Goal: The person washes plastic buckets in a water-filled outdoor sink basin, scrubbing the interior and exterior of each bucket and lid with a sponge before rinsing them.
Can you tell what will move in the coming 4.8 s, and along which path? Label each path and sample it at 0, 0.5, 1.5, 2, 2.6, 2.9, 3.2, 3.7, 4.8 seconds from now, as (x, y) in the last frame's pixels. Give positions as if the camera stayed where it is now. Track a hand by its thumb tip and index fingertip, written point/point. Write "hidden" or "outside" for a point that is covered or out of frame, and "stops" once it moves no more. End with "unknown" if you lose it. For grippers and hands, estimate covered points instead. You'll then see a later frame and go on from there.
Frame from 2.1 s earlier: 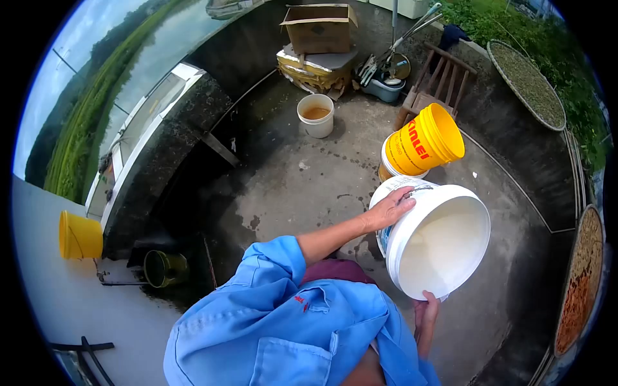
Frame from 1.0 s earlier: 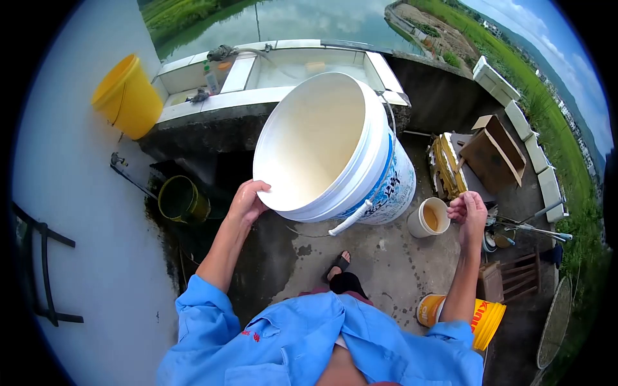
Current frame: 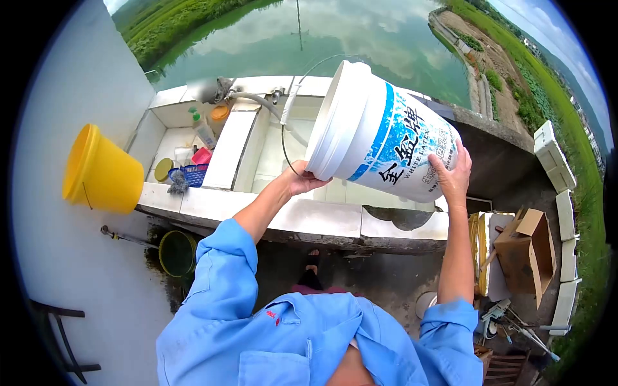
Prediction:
white plastic bucket with blue label: (381, 133) (387, 146) (364, 152) (357, 159) (373, 156) (380, 155) stops
tan loofah sponge: (335, 187) (335, 187) (335, 187) (335, 187) (342, 88) (351, 70) (318, 118) (343, 103) (435, 133)
left hand: (320, 163)/(326, 164) (341, 184)/(349, 192) (313, 172)/(318, 184) (275, 95)/(287, 105) (352, 126)/(336, 125) (351, 119)/(338, 118) (350, 135)/(337, 117) (352, 144)/(339, 139) (348, 126)/(336, 127)
right hand: (431, 157)/(457, 141) (425, 136)/(438, 119) (417, 152)/(420, 145) (343, 102)/(332, 98) (354, 104)/(356, 104) (363, 64)/(364, 65) (318, 126)/(323, 116) (352, 121)/(353, 108) (426, 147)/(426, 150)

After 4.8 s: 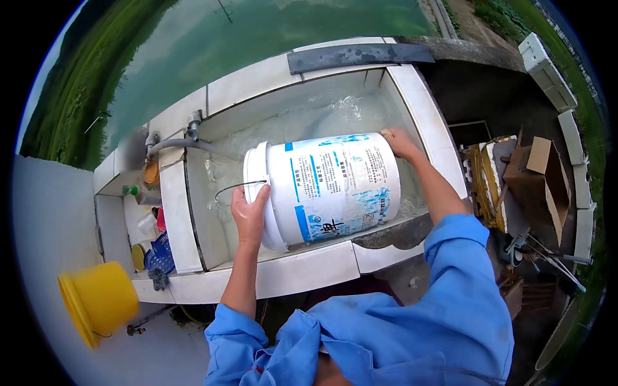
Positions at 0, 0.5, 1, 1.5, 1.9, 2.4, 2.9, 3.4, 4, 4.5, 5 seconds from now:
white plastic bucket with blue label: (323, 190) (308, 184) (305, 181) (301, 177) (302, 181) (314, 174) (312, 168) (313, 168) (316, 166) (316, 164) (323, 164)
tan loofah sponge: (385, 133) (361, 120) (224, 145) (263, 173) (314, 152) (371, 132) (359, 116) (302, 146) (228, 191) (225, 161) (231, 159)
left hand: (266, 187)/(256, 187) (262, 195)/(241, 183) (268, 210)/(243, 207) (277, 213)/(251, 211) (239, 239)/(227, 230) (266, 165)/(262, 163) (285, 220)/(262, 207) (287, 216)/(256, 200) (284, 203)/(263, 194) (297, 219)/(273, 215) (302, 226)/(278, 219)
right hand: (380, 138)/(382, 138) (363, 107)/(352, 107) (231, 150)/(237, 142) (282, 178)/(272, 161) (390, 161)/(389, 153) (386, 136)/(381, 127) (367, 124)/(367, 109) (387, 154)/(389, 154) (249, 194)/(239, 178) (243, 168)/(244, 158) (248, 162)/(248, 151)

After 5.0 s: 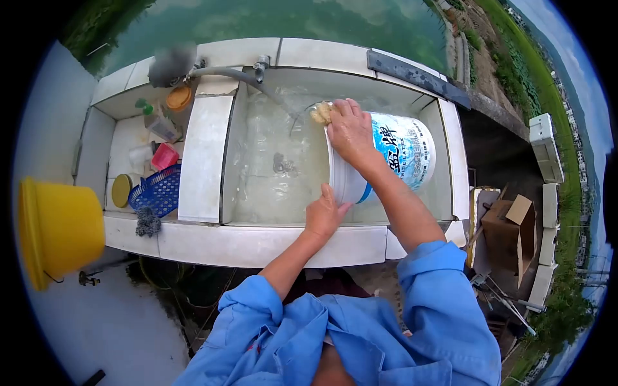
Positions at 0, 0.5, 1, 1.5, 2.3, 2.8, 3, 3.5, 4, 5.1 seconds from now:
tan loofah sponge: (321, 114) (339, 177) (367, 130) (419, 114) (411, 128) (324, 121) (344, 89) (332, 117) (421, 155) (400, 132)
left hand: (348, 202)/(327, 190) (345, 202)/(322, 185) (339, 103)/(334, 111) (356, 164)/(338, 155) (336, 185)/(313, 152) (350, 151)/(327, 132) (343, 178)/(319, 162) (343, 183)/(317, 172) (346, 131)/(334, 135) (352, 105)/(343, 111)
right hand: (331, 125)/(333, 115) (354, 194)/(352, 176) (374, 146)/(376, 126) (425, 119)/(421, 118) (417, 122)/(410, 121) (336, 132)/(337, 122) (352, 93)/(352, 88) (343, 131)/(341, 123) (426, 163)/(429, 154) (401, 150)/(406, 137)

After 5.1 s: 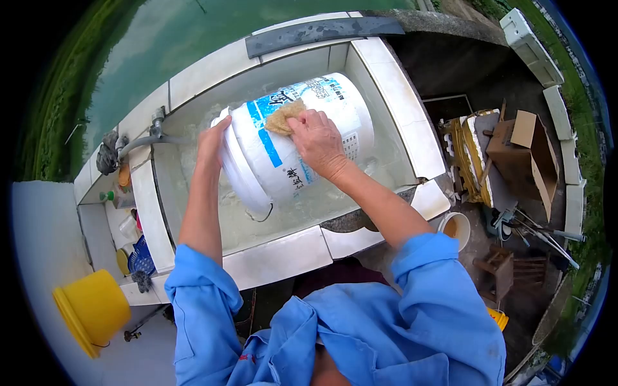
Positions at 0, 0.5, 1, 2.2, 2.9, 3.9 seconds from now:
white plastic bucket with blue label: (295, 137) (287, 140) (301, 132) (304, 136) (311, 145) (294, 152)
tan loofah sponge: (284, 118) (274, 140) (263, 167) (256, 142) (385, 114) (381, 115)
left hand: (230, 117)/(232, 124) (235, 135)/(228, 136) (266, 179)/(243, 173) (272, 191)/(248, 187) (239, 199)/(249, 208) (233, 197)/(248, 195)
right hand: (298, 136)/(293, 120) (362, 170)/(355, 154) (264, 178)/(267, 156) (266, 157)/(251, 138) (391, 120)/(390, 103) (374, 121)/(380, 110)

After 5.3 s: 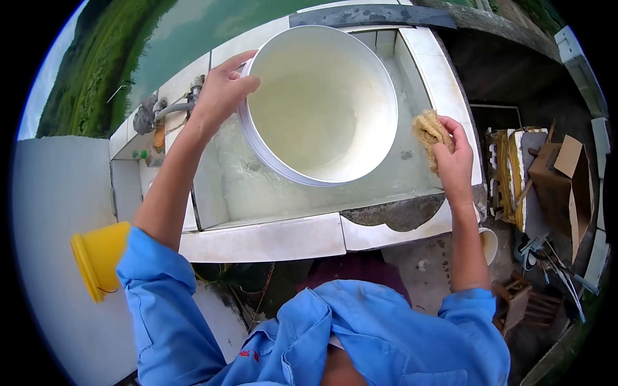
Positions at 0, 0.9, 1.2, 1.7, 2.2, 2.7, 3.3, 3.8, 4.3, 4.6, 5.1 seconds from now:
white plastic bucket with blue label: (319, 106) (320, 152) (331, 145) (332, 100) (282, 100) (294, 120) (303, 117) (320, 138) (322, 141) (324, 137) (326, 137)
tan loofah sponge: (431, 135) (370, 90) (333, 139) (316, 147) (290, 159) (307, 181) (353, 159) (385, 144) (320, 185) hidden hidden
left hand: (253, 83)/(254, 55) (329, 85)/(335, 67) (313, 75)/(319, 58) (295, 29)/(296, 21) (233, 119)/(211, 97) (231, 94)/(237, 70) (243, 118)/(228, 96) (280, 90)/(286, 62) (276, 96)/(285, 64) (267, 110)/(284, 70) (285, 116)/(312, 71)
right hand: (436, 143)/(434, 120) (370, 113)/(359, 104) (315, 141)/(313, 136) (290, 162)/(295, 148) (291, 176)/(294, 168) (309, 198)/(307, 188) (276, 186)/(285, 184) (406, 165)/(395, 159) (321, 199)/(317, 192) (267, 141)/(261, 137) (321, 111)/(316, 103)

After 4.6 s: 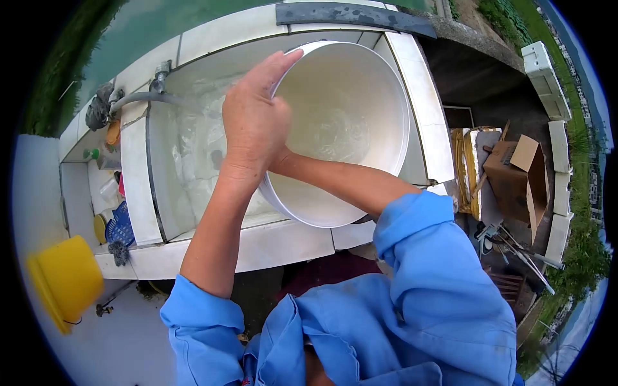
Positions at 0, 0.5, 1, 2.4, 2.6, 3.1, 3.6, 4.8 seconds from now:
white plastic bucket with blue label: (333, 130) (341, 130) (329, 133) (325, 143) (318, 140) (304, 129) (318, 137) (242, 131)
tan loofah sponge: hidden hidden hidden hidden hidden (267, 198) (402, 65) (367, 171)
left hand: (269, 96)/(297, 54) (294, 104)/(332, 59) (251, 129)/(273, 76) (250, 138)/(270, 88) (247, 134)/(262, 84) (225, 115)/(233, 73) (242, 105)/(253, 64) (186, 176)/(176, 156)
right hand: (241, 135)/(234, 130) (291, 106)/(285, 97) (239, 156)/(230, 146) (291, 130)/(287, 123) (253, 155)/(246, 153) (288, 207)/(265, 197) (417, 95)/(401, 79) (329, 107)/(325, 116)

